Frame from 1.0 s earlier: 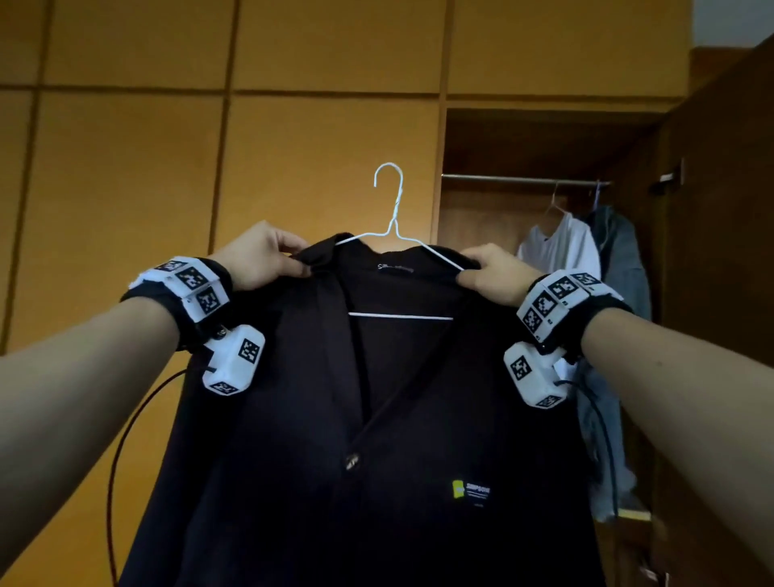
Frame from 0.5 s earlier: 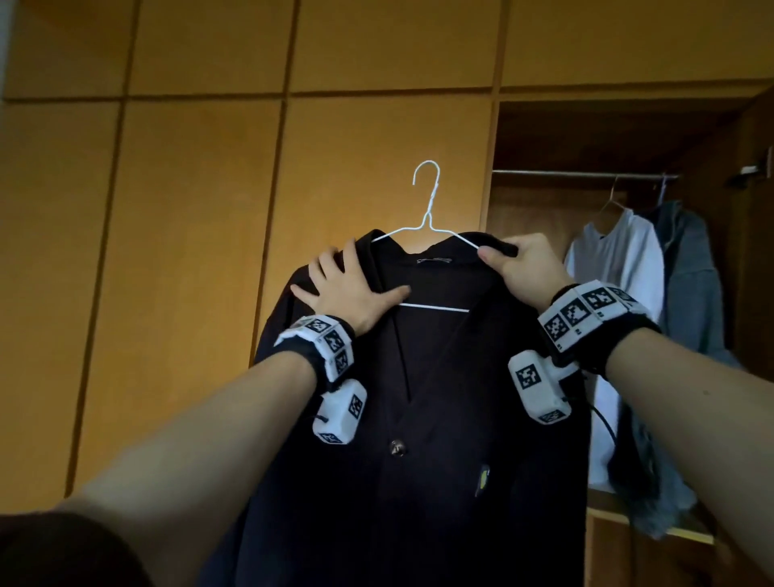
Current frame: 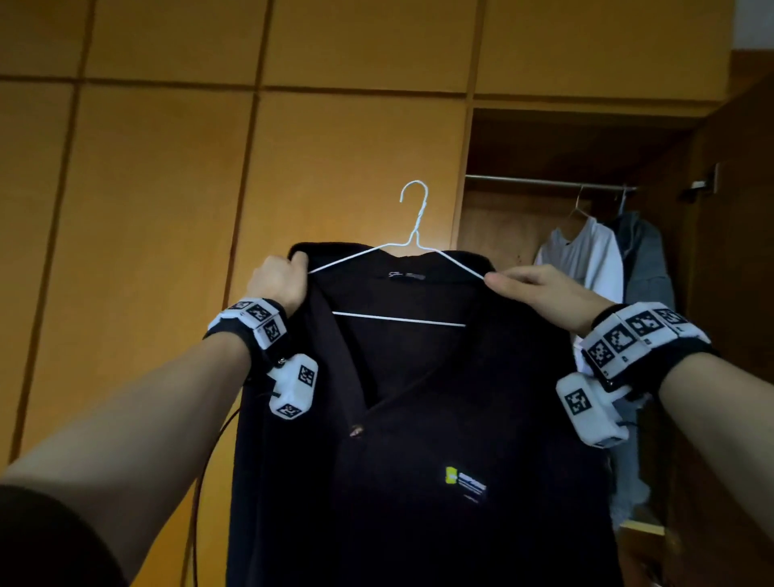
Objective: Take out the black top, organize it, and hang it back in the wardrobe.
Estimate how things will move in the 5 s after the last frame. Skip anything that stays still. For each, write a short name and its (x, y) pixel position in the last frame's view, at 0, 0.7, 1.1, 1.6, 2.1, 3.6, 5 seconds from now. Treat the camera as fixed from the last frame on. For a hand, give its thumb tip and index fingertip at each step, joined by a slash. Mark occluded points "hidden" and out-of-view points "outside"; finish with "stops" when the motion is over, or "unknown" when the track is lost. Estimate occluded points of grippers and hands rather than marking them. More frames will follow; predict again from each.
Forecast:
black top on a white hanger: (405, 424) (387, 409) (366, 421) (380, 444) (389, 458) (596, 399) (480, 309)
left hand: (298, 254)/(294, 284) (287, 248)/(281, 276) (266, 233)/(271, 244) (344, 263)/(333, 289) (350, 265)/(337, 290) (522, 242)/(525, 241) (456, 197)/(433, 166)
right hand: (485, 279)/(484, 301) (490, 260)/(476, 264) (466, 274)/(454, 278) (486, 265)/(472, 280) (487, 310)/(492, 322) (640, 212)/(645, 212) (501, 211)/(504, 216)

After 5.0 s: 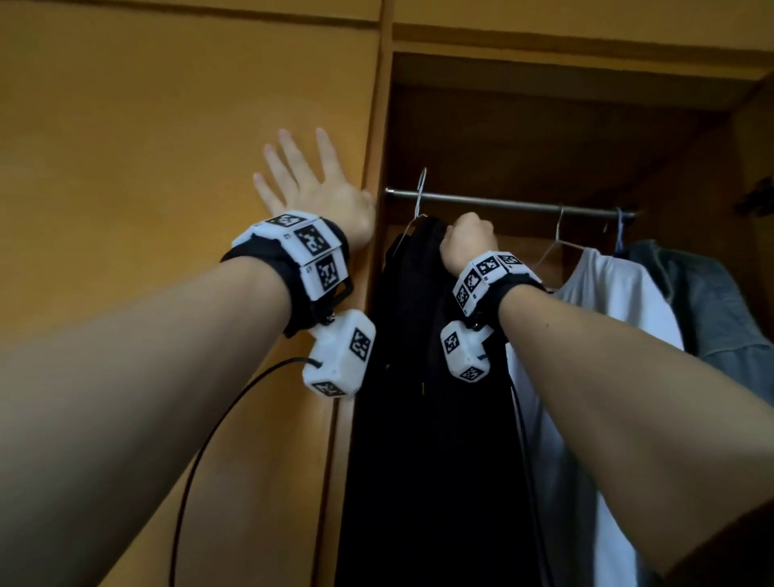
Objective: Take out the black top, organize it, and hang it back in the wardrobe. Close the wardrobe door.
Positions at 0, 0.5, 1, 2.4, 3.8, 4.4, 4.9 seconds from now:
black top on a white hanger: (423, 411) (401, 427) outside stops
white T-shirt on a hanger: (593, 327) (593, 327) (593, 327) (526, 405) (535, 417) stops
left hand: (365, 191)/(316, 128) (365, 193)/(317, 129) (363, 193)/(316, 134) (387, 200)/(334, 155) (474, 254)/(413, 256) (458, 330)/(375, 269) (368, 320)/(324, 241)
right hand: (451, 231)/(456, 240) (386, 248)/(388, 254) (466, 236)/(453, 264) (525, 255)/(521, 262) unknown

